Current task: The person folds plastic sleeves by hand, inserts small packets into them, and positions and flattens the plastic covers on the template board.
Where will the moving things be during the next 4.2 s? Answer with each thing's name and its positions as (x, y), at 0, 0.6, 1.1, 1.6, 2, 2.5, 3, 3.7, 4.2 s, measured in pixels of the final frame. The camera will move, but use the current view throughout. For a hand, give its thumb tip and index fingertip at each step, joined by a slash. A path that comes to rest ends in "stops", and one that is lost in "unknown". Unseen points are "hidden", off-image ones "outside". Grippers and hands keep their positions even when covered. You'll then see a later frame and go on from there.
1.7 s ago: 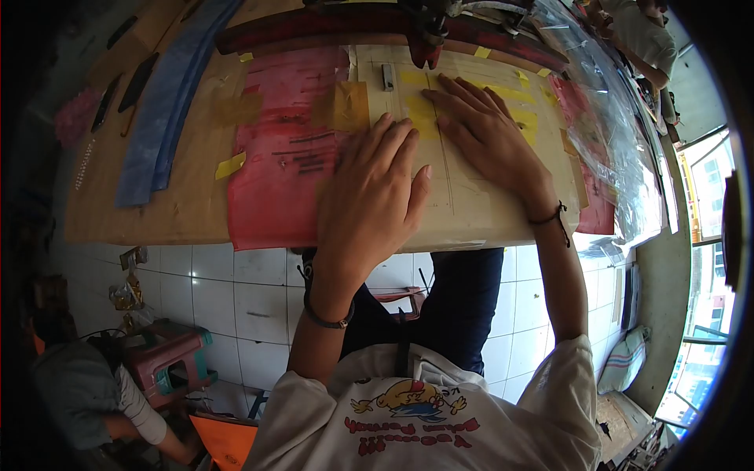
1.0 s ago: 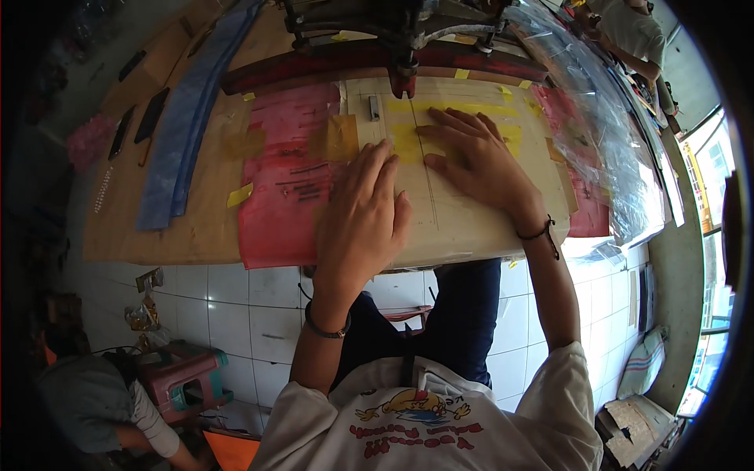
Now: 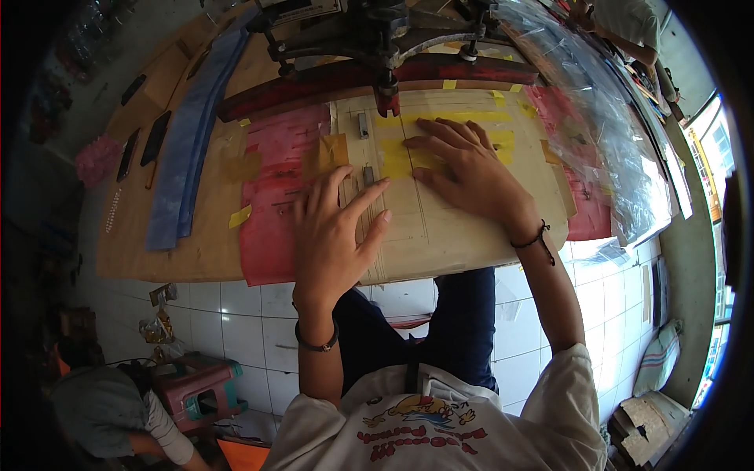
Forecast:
clear plastic cover sheet: (426, 195) (429, 195) (433, 197) (431, 203) (437, 207) (439, 205) (441, 204) (438, 201) (429, 201)
left hand: (383, 215)/(379, 182) (384, 216)/(380, 183) (382, 217)/(383, 182) (380, 220)/(380, 192) (381, 219)/(382, 197) (381, 219)/(382, 195) (382, 217)/(383, 194) (387, 215)/(383, 188) (389, 217)/(387, 186)
right hand: (422, 172)/(416, 143) (418, 174)/(416, 142) (417, 175)/(417, 143) (446, 202)/(451, 171) (457, 213)/(466, 184) (459, 213)/(466, 186) (460, 213)/(468, 186) (461, 212)/(468, 187) (419, 174)/(420, 135)

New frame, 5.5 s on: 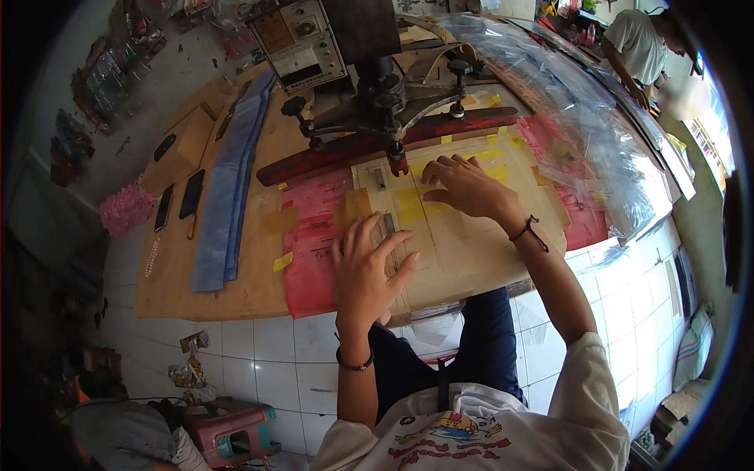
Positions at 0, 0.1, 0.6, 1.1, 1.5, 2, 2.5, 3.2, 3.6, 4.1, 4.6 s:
right hand: (427, 198)/(430, 186) (426, 199)/(428, 190) (440, 232)/(429, 216) (433, 257)/(425, 213) (446, 280)/(432, 240) (429, 241)/(421, 200) (423, 222)/(413, 188) (420, 213)/(410, 184) (439, 214)/(432, 193) unknown

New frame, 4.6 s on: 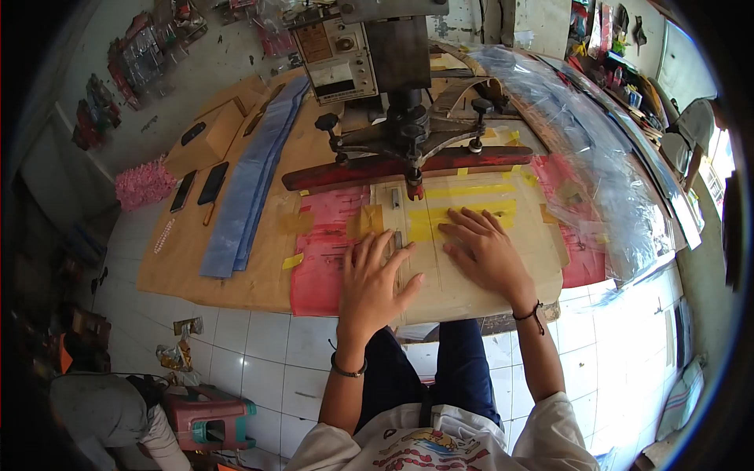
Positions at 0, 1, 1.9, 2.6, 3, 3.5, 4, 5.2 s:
left hand: (417, 277)/(409, 246) (416, 279)/(409, 248) (390, 264)/(393, 238) (392, 265)/(393, 240) (391, 264)/(392, 238) (393, 263)/(394, 238) (395, 265)/(394, 238) (400, 269)/(389, 241)
right hand: (451, 247)/(447, 226) (452, 247)/(448, 228) (457, 242)/(454, 226) (458, 243)/(456, 227) (457, 243)/(454, 227) (457, 242)/(455, 228) (456, 243)/(454, 229) (426, 239)/(423, 209)

